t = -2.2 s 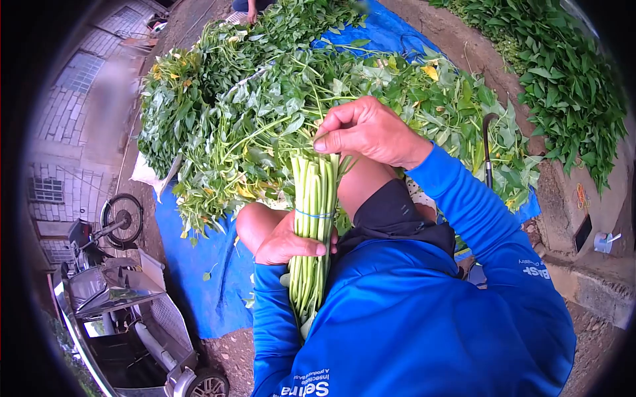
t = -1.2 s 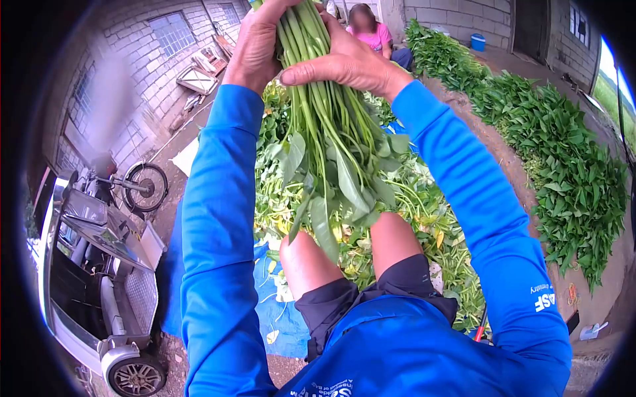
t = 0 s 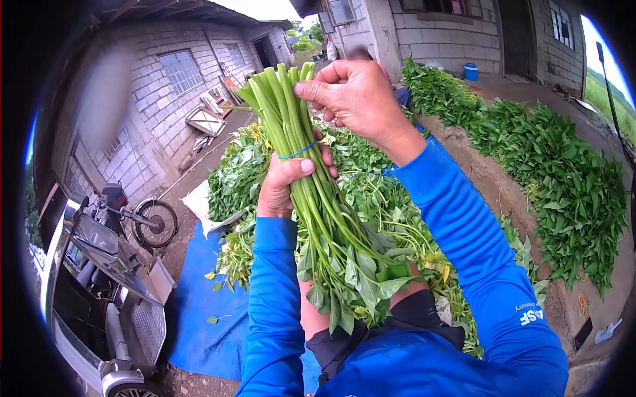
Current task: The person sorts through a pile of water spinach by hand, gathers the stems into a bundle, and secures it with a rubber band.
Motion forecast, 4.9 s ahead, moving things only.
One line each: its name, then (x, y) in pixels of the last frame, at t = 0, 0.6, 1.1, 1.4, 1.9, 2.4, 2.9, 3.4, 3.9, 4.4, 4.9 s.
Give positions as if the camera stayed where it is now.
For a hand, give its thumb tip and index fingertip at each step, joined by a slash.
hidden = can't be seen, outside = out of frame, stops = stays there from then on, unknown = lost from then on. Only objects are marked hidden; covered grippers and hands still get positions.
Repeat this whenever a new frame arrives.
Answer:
water spinach bundle with blue rubber band: (316, 194) (328, 219) (330, 198) (362, 172) (382, 151) (377, 156) (358, 165) (348, 158) (400, 177) (454, 87) hidden
left hand: (308, 163)/(319, 133) (308, 187)/(332, 162) (325, 160)/(323, 135) (333, 139)/(330, 112) (307, 107)/(325, 80) (305, 122)/(304, 115) (321, 167)/(315, 161) (360, 141)/(348, 128) (335, 206)/(327, 205) (325, 219)/(314, 215) (280, 194)/(274, 190)
right hand: (300, 89)/(312, 94) (299, 111)/(304, 97) (325, 249)/(345, 159) (361, 204)/(378, 150) (389, 172)/(392, 128) (383, 179)/(387, 137) (367, 189)/(372, 145) (348, 206)/(362, 152) (389, 207)/(402, 180) (458, 91)/(480, 85) (465, 237)/(464, 237)

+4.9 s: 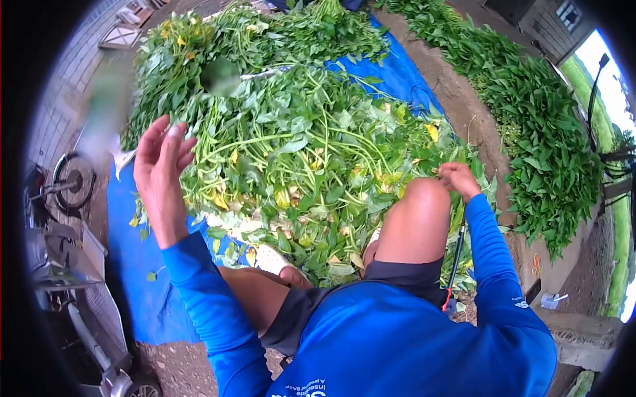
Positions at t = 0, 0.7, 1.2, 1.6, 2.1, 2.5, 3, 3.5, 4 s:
loose bunch of water spinach stems: hidden (326, 155) (311, 126) (291, 150) (258, 152) (228, 148) (228, 144) (281, 159) (241, 145)
left hand: (174, 128)/(168, 118) (197, 145)/(198, 145) (256, 150)/(257, 151) (296, 161)/(301, 162) (257, 142)/(264, 143) (230, 135)/(237, 133) (231, 146)/(234, 132) (286, 167)/(285, 160) (242, 136)/(247, 142)
right hand: (440, 170)/(438, 169) (323, 165)/(325, 167) (314, 130)/(311, 131) (301, 152)/(290, 145) (302, 197)/(298, 207) (298, 245)/(305, 241) (272, 235)/(276, 231) (293, 158)/(293, 157) (313, 192)/(315, 188)

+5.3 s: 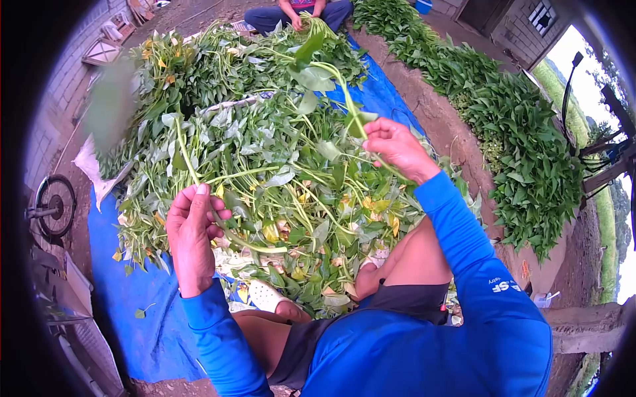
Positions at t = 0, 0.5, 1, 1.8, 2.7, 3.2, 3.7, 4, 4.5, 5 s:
loose bunch of water spinach stems: (202, 194) (244, 206) (260, 202) (279, 207) (251, 208) (246, 205) (280, 209) (255, 214) (242, 226) (187, 239)
left hand: (202, 186)/(207, 190) (256, 199)/(254, 207) (278, 190)/(282, 197) (297, 208)/(299, 217) (264, 203)/(261, 207) (256, 210)/(260, 217) (290, 204)/(298, 206) (255, 195)/(267, 204) (227, 203)/(247, 223) (165, 196)/(178, 222)
right hand: (365, 139)/(364, 133) (327, 187)/(330, 176) (305, 233)/(307, 229) (309, 240)/(304, 222) (313, 235)/(310, 224) (334, 205)/(332, 196) (300, 224)/(290, 214) (325, 269)/(326, 267) (308, 276)/(305, 282) (327, 218)/(327, 217)

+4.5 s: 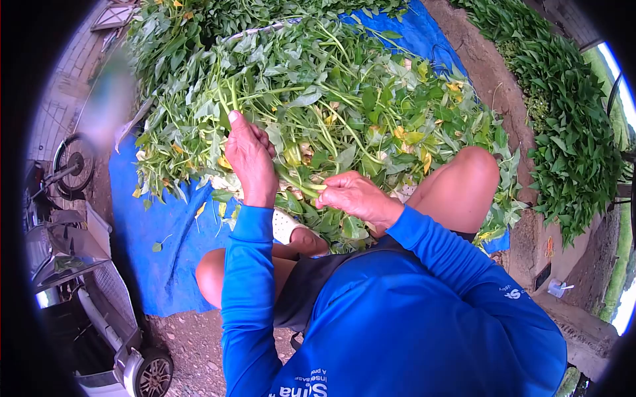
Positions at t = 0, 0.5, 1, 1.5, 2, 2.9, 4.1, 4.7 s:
loose bunch of water spinach stems: (248, 139) (182, 154) (183, 148) (172, 140) (197, 143) (254, 135) (222, 122) (217, 121)
left hand: (232, 113)/(255, 135) (160, 109)/(175, 136) (182, 111)/(188, 130) (173, 114)/(177, 135) (201, 118)/(206, 143) (253, 112)/(265, 127) (211, 111)/(231, 126) (203, 108)/(222, 120)
right hand: (320, 199)/(317, 207) (352, 141)/(353, 141) (333, 133)/(337, 135) (487, 73)/(473, 58) (388, 110)/(383, 108) (330, 197)/(338, 185) (290, 211)/(293, 203) (291, 175)/(277, 147)

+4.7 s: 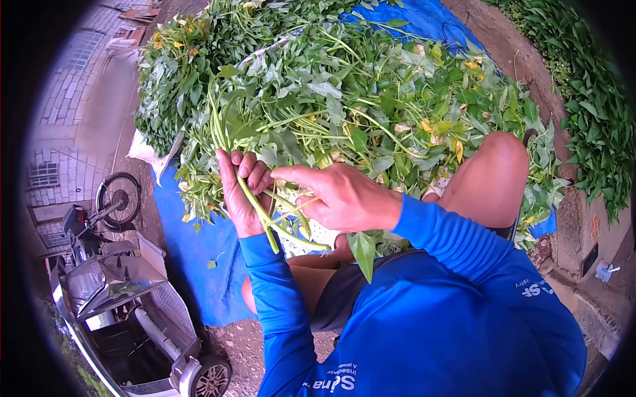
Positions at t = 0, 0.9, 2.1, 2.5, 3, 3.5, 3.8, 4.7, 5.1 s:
loose bunch of water spinach stems: (231, 164) (203, 182) (257, 167) (294, 165) (259, 164) (263, 168) (192, 188) (199, 181) (215, 175)
left hand: (216, 155)/(235, 162) (186, 161)/(202, 173) (267, 156)/(275, 162) (296, 148)/(311, 157) (254, 144)/(267, 152) (269, 152)/(279, 156) (180, 170)/(192, 178) (194, 161)/(206, 169) (219, 161)/(231, 165)
right hand: (304, 202)/(285, 178) (380, 129)/(387, 126) (345, 124)/(343, 120) (310, 172)/(309, 167) (349, 212)/(346, 197) (357, 208)/(370, 205) (421, 134)/(424, 129) (348, 73)/(351, 72) (345, 52)/(342, 45)

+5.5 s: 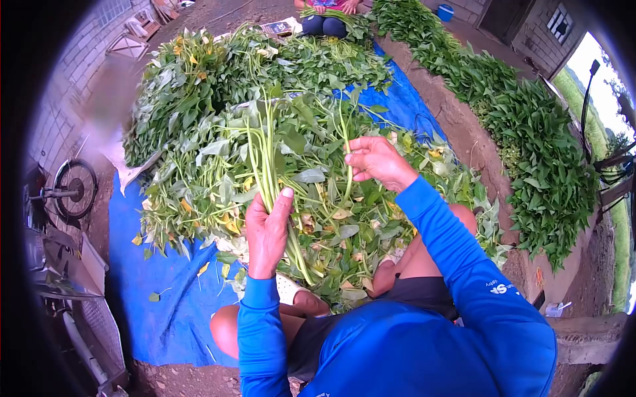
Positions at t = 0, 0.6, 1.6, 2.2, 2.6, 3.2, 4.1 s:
loose bunch of water spinach stems: (271, 194) (284, 198) (239, 180) (235, 182) (226, 186) (214, 205) (264, 192)
left hand: (288, 190)/(288, 196) (292, 185)/(298, 197) (236, 170)/(243, 188) (239, 167)/(243, 182) (230, 176)/(234, 191) (218, 186)/(221, 197) (286, 189)/(284, 193)
right hand: (345, 158)/(346, 147) (295, 162)/(298, 158) (353, 170)/(352, 166) (355, 166)/(355, 166) (351, 167)/(352, 165) (351, 201)/(350, 201) (330, 235)/(328, 212)

